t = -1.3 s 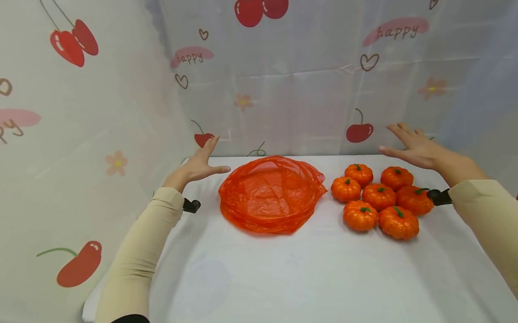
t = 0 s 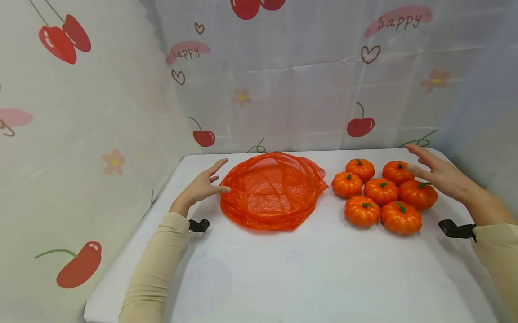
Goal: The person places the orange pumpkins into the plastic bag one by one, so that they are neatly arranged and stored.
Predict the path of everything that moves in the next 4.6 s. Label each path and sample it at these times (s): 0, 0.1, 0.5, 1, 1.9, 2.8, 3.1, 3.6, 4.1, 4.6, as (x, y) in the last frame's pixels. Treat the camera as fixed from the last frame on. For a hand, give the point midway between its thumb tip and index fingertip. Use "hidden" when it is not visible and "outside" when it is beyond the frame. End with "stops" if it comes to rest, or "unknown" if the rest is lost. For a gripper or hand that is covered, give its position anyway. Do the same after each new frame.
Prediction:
orange pumpkin: (418, 196) (418, 196) (418, 196) (418, 196) (419, 196) (424, 182) (413, 176) (386, 169) (357, 166) (323, 163)
left hand: (231, 175) (233, 177) (236, 188) (235, 193) stops
right hand: (408, 155) (410, 157) (414, 168) (411, 181) (413, 192) (418, 176) (408, 169) (380, 164) (352, 160) (321, 158)

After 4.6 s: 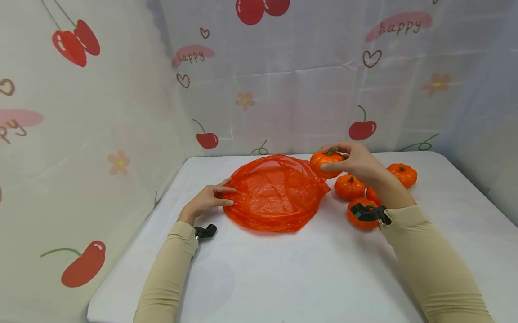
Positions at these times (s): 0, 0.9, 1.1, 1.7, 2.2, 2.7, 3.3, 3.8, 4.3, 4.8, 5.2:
orange pumpkin: (326, 164) (275, 165) (270, 165) (256, 167) (252, 173) (251, 177) stops
right hand: (323, 159) (272, 165) (266, 166) (252, 167) (249, 173) (247, 178) (247, 177) (252, 176) (256, 177) (262, 185) (270, 191)

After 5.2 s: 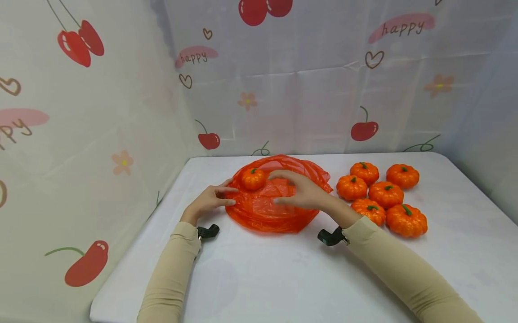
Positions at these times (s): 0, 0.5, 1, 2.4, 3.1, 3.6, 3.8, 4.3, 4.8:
right hand: (272, 191) (286, 202) (303, 210) (373, 209) (400, 205) (409, 210) (411, 212) (412, 215) (414, 222)

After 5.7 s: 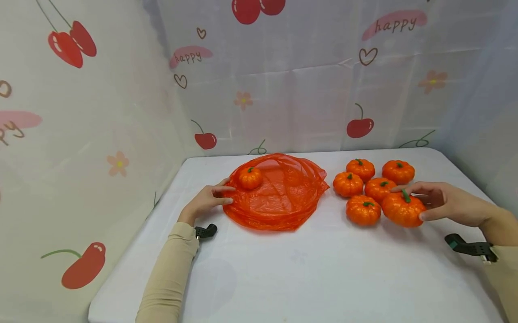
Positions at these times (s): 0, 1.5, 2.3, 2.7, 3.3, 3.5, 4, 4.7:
orange pumpkin: (404, 209) (347, 173) (316, 168) (303, 165) (281, 162) (276, 161) (271, 162) (270, 168)
right hand: (411, 205) (351, 170) (320, 165) (306, 162) (283, 160) (279, 159) (272, 160) (272, 166)

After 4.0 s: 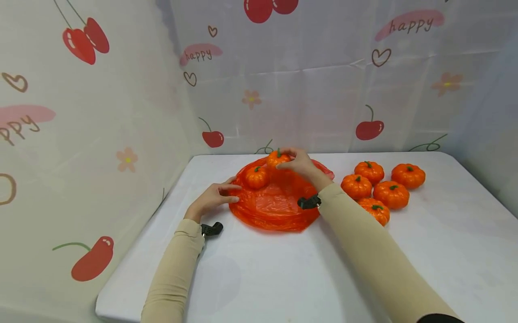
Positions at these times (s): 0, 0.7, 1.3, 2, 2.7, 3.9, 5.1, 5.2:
right hand: (280, 160) (279, 166) (278, 167) (282, 165) (281, 169) (297, 191) (337, 203) (342, 202)

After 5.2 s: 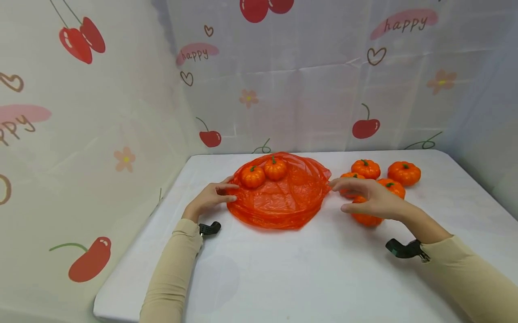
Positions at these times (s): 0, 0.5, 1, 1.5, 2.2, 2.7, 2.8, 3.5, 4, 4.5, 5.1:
orange pumpkin: (368, 213) (368, 213) (368, 213) (367, 214) (365, 214) (363, 214) (362, 213) (350, 193) (339, 184) (327, 178) (310, 174)
right hand: (339, 200) (356, 199) (363, 200) (365, 209) (368, 216) (366, 215) (364, 214) (351, 191) (339, 182) (325, 177) (308, 174)

